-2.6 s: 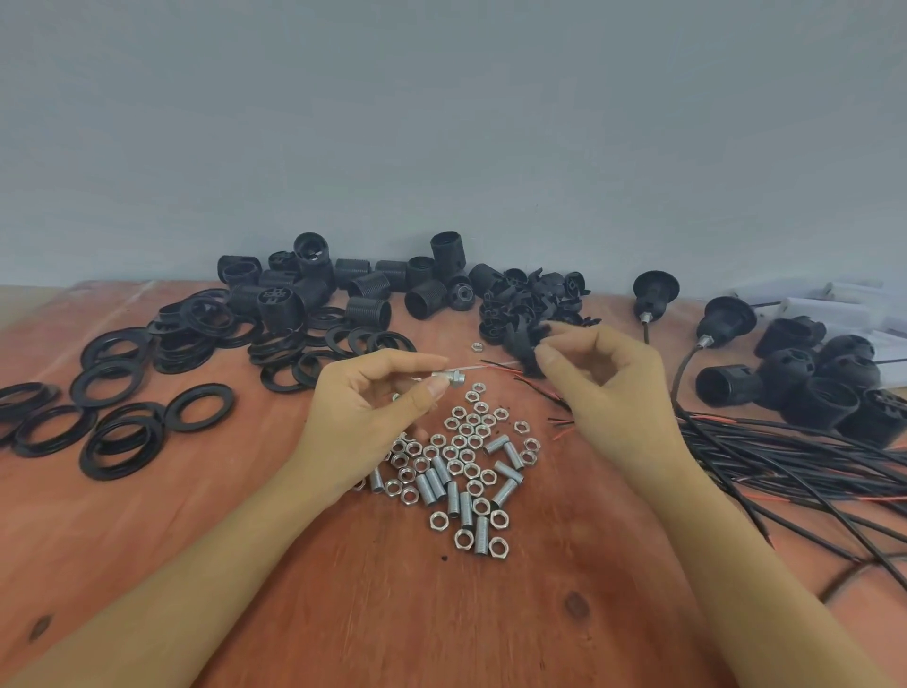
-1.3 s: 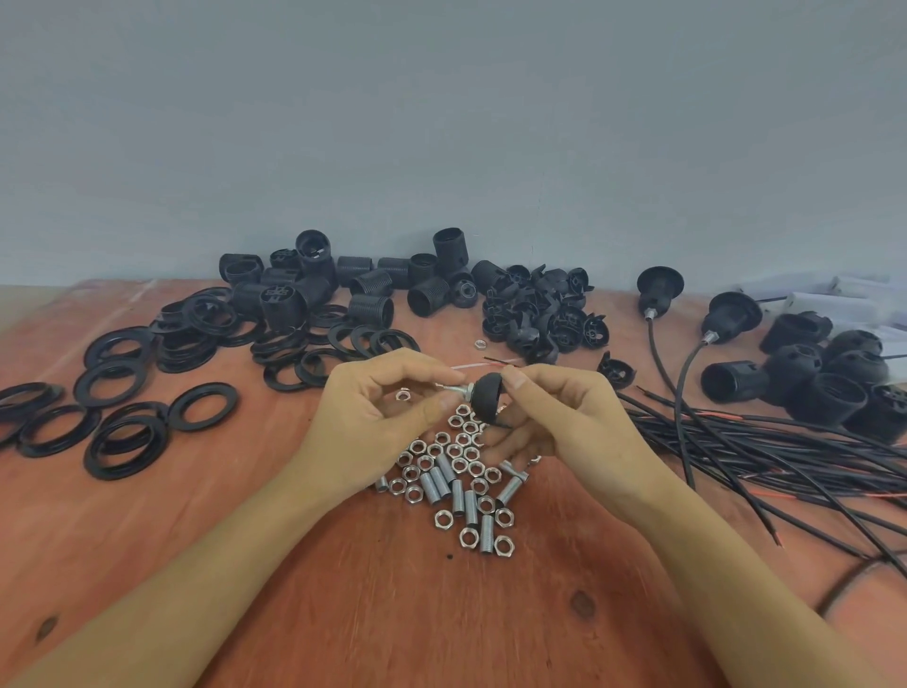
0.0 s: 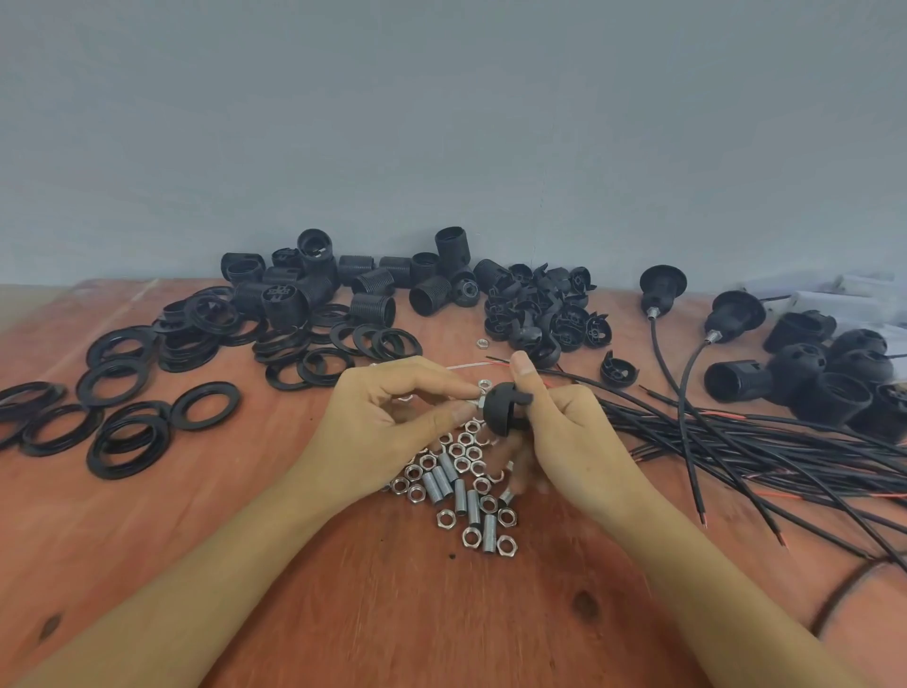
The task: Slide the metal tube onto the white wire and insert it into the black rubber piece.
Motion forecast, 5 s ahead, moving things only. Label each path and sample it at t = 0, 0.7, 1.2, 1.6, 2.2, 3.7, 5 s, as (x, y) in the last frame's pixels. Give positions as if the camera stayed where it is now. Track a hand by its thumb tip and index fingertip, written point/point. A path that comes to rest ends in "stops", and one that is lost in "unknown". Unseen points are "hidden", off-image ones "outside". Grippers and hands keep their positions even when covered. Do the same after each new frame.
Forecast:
threaded metal tube with nut: (478, 406) (470, 405) (459, 390) (450, 368) hidden (408, 340) (486, 409)
black domed socket cap: (503, 409) (490, 411) (480, 398) (471, 371) (426, 362) (428, 327) (509, 399)
black two-core cable: hidden hidden hidden (702, 418) (695, 416) (682, 339) (611, 338)
left hand: (472, 406)/(479, 387) (464, 400)/(473, 391) (450, 381)/(459, 371) (447, 364)/(455, 356) (404, 342)/(433, 349) (402, 350)/(415, 324) (490, 426)/(495, 383)
right hand: (504, 362)/(481, 447) (500, 365)/(512, 430) (462, 413)/(469, 387) (535, 351)/(537, 387) (574, 378)/(591, 401) (595, 313)/(572, 335) (577, 310)/(545, 358)

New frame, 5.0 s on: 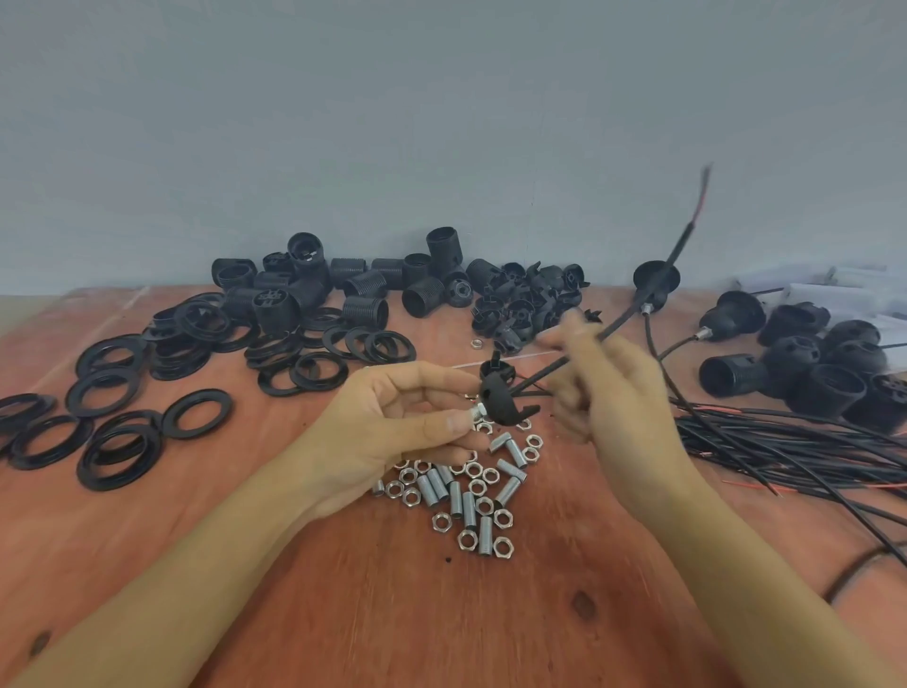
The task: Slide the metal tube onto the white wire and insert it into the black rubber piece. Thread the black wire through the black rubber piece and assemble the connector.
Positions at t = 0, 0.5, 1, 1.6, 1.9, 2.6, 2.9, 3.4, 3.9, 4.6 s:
threaded metal tube with nut: (478, 411) (489, 454) (480, 438) hidden hidden hidden hidden hidden hidden hidden
black domed socket cap: (500, 400) (510, 438) (501, 425) (463, 427) (443, 426) (436, 414) (414, 408) (402, 404) (378, 389) (404, 348)
black two-core cable: (602, 336) (530, 410) (388, 499) (234, 503) (197, 547) (215, 546) (212, 554) (185, 571) (413, 346) (450, 311)
black cylindrical socket body: (422, 295) (422, 295) (422, 295) (422, 295) (422, 295) (422, 295) (422, 295) (422, 295) (414, 299) (445, 279)
left hand: (482, 428)/(486, 385) (496, 471)/(523, 409) (479, 449)/(501, 399) (469, 436)/(479, 410) (477, 415)/(467, 425) (441, 368)/(444, 402) (462, 394)/(455, 405) (451, 389)/(453, 394) (414, 358)/(418, 366) (430, 318)/(432, 315)
right hand: (567, 309)/(536, 358) (563, 316)/(544, 345) (542, 341)/(552, 376) (512, 365)/(502, 387) (485, 389)/(469, 414) (482, 383)/(484, 406) (489, 378)/(488, 400) (492, 347)/(492, 362) (428, 333)/(400, 276) (441, 269)/(431, 258)

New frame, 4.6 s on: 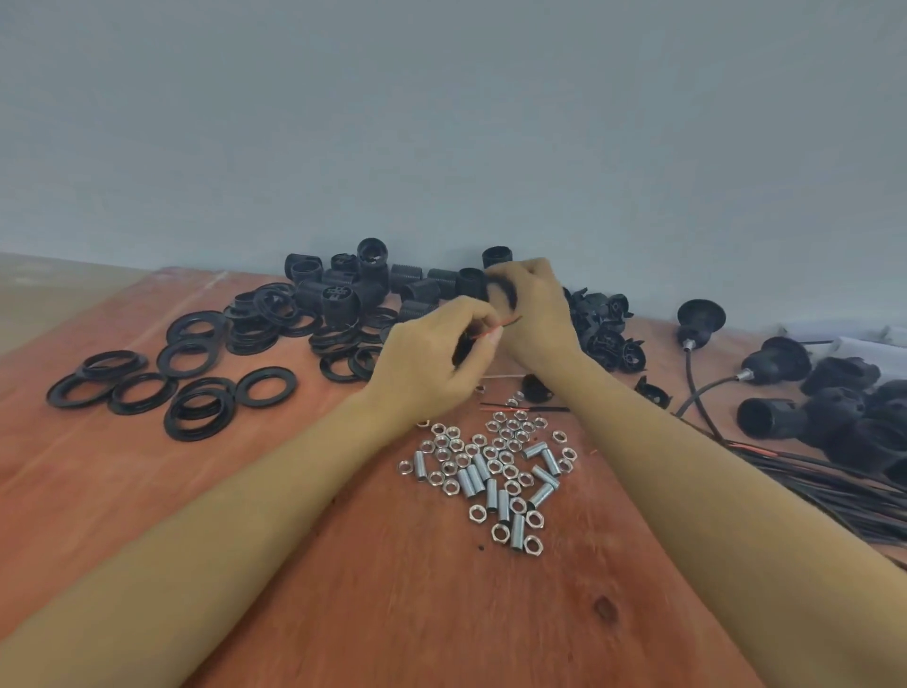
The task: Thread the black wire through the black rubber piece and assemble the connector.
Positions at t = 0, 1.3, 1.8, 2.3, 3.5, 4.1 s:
black domed socket cap: (462, 350) (493, 424) stops
black two-core cable: (507, 322) (351, 463) (353, 466) stops
black cylindrical socket body: (500, 294) (578, 405) stops
left hand: (490, 327)/(490, 324) (540, 389)/(534, 394) (541, 392)/(535, 394) (540, 387)/(534, 392) stops
right hand: (498, 284)/(489, 273) (582, 368)/(543, 389) (574, 372)/(540, 379) (564, 376)/(536, 373) (578, 374)/(553, 368) (576, 370)/(540, 392)

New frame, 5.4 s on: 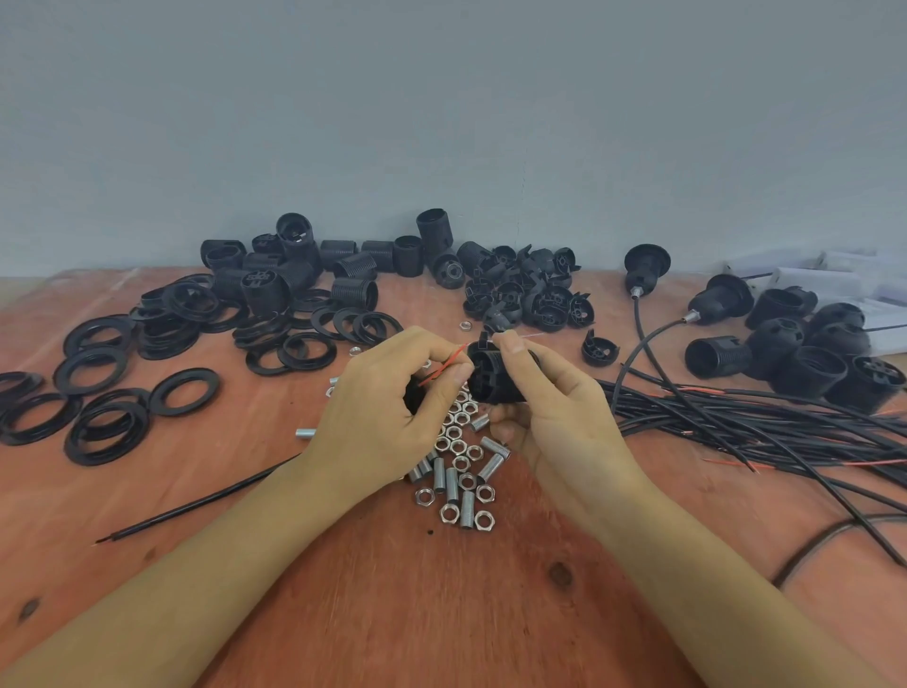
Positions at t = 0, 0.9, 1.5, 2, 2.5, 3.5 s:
black two-core cable: (261, 477) (270, 479) (271, 476) (275, 474) (276, 472) (286, 456)
black cylindrical socket body: (502, 374) (507, 374) (505, 371) (508, 375) (503, 367) (518, 365)
left hand: (460, 359)/(460, 366) (461, 361)/(461, 367) (461, 364)/(466, 353) (466, 370)/(460, 373) (453, 354)/(457, 357) (465, 357)/(458, 345)
right hand: (499, 337)/(473, 345) (496, 344)/(479, 345) (506, 334)/(472, 354) (489, 352)/(483, 338) (505, 338)/(480, 336) (531, 311)/(487, 355)

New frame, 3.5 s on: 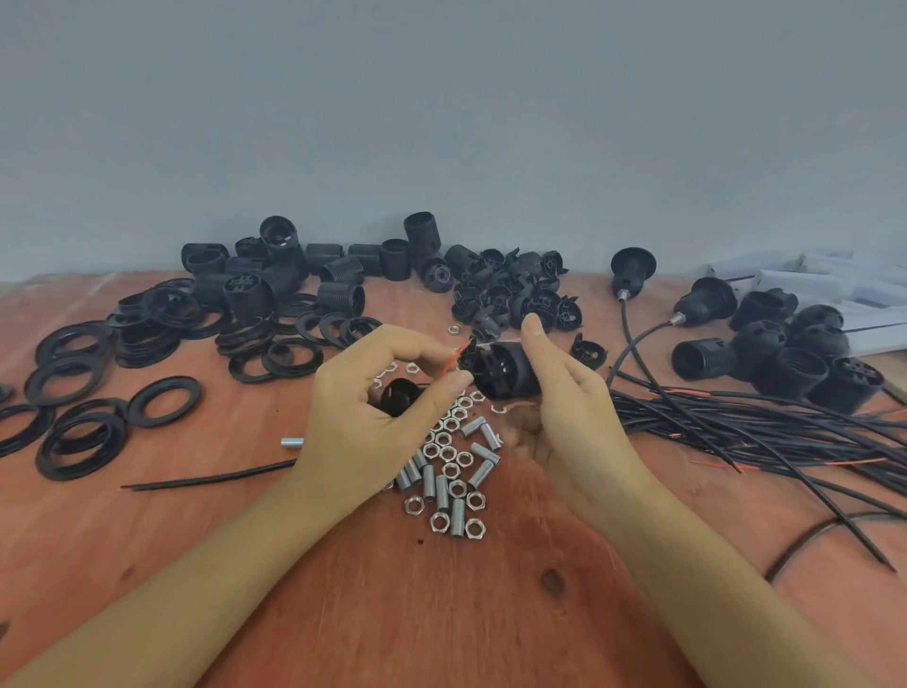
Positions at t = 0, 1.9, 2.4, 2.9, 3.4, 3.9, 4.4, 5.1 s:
black domed socket cap: (400, 397) (421, 424) (417, 421) (434, 388) (464, 385) (459, 380) (470, 386) (474, 405)
black two-core cable: (269, 468) (285, 457) (284, 457) (282, 445) (275, 459) (271, 463) (281, 454) (280, 458)
black cylindrical socket body: (507, 370) (513, 397) (512, 390) (530, 344) (510, 347) (501, 354) (511, 373) (506, 400)
left hand: (454, 363)/(446, 352) (461, 391)/(465, 393) (460, 389)/(466, 394) (488, 411)/(468, 333) (497, 402)/(504, 336) (487, 390)/(504, 357) (498, 411)/(502, 357) (493, 423)/(516, 387)
right hand: (520, 316)/(476, 360) (502, 344)/(493, 392) (501, 346)/(488, 383) (534, 318)/(536, 310) (514, 339)/(510, 283) (507, 350)/(493, 294) (506, 339)/(503, 327) (507, 345)/(514, 399)

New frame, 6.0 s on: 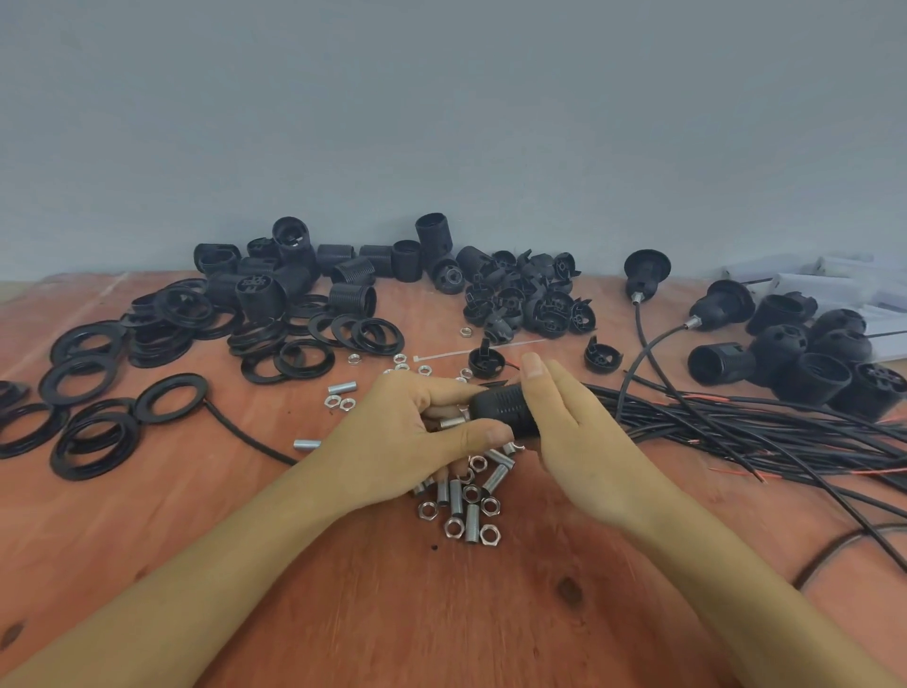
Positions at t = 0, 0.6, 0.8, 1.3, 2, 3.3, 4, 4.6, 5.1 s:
threaded metal tube with nut: (453, 421) (622, 338) (626, 338) (467, 452) hidden (396, 414) (403, 418) (398, 404) (387, 395)
black domed socket cap: (482, 411) (640, 333) (636, 338) (472, 424) (353, 373) (420, 400) (428, 410) (423, 396) (411, 384)
black two-core cable: (288, 460) (518, 415) (523, 540) (443, 590) (343, 570) (246, 594) (216, 638) (215, 645) (217, 636)
black cylindrical socket body: (516, 410) (672, 328) (651, 335) (476, 382) (363, 332) (461, 386) (468, 401) (460, 382) (446, 369)
black plastic ring: (377, 336) (377, 336) (377, 336) (377, 336) hidden (485, 373) (498, 393) (493, 371) (475, 359)
left hand: (508, 429)/(525, 393) (505, 425)/(439, 448) (532, 440)/(485, 492) (501, 397)/(498, 358) (376, 331)/(365, 277) (466, 404)/(460, 355) (479, 434)/(463, 364) (474, 410)/(454, 340) (460, 394)/(435, 337)
right hand: (524, 350)/(507, 404) (692, 291)/(654, 331) (657, 299)/(630, 345) (489, 350)/(482, 359) (377, 341)/(381, 328) (503, 412)/(493, 329) (494, 352)/(479, 373) (534, 308)/(533, 414) (526, 308)/(469, 371)

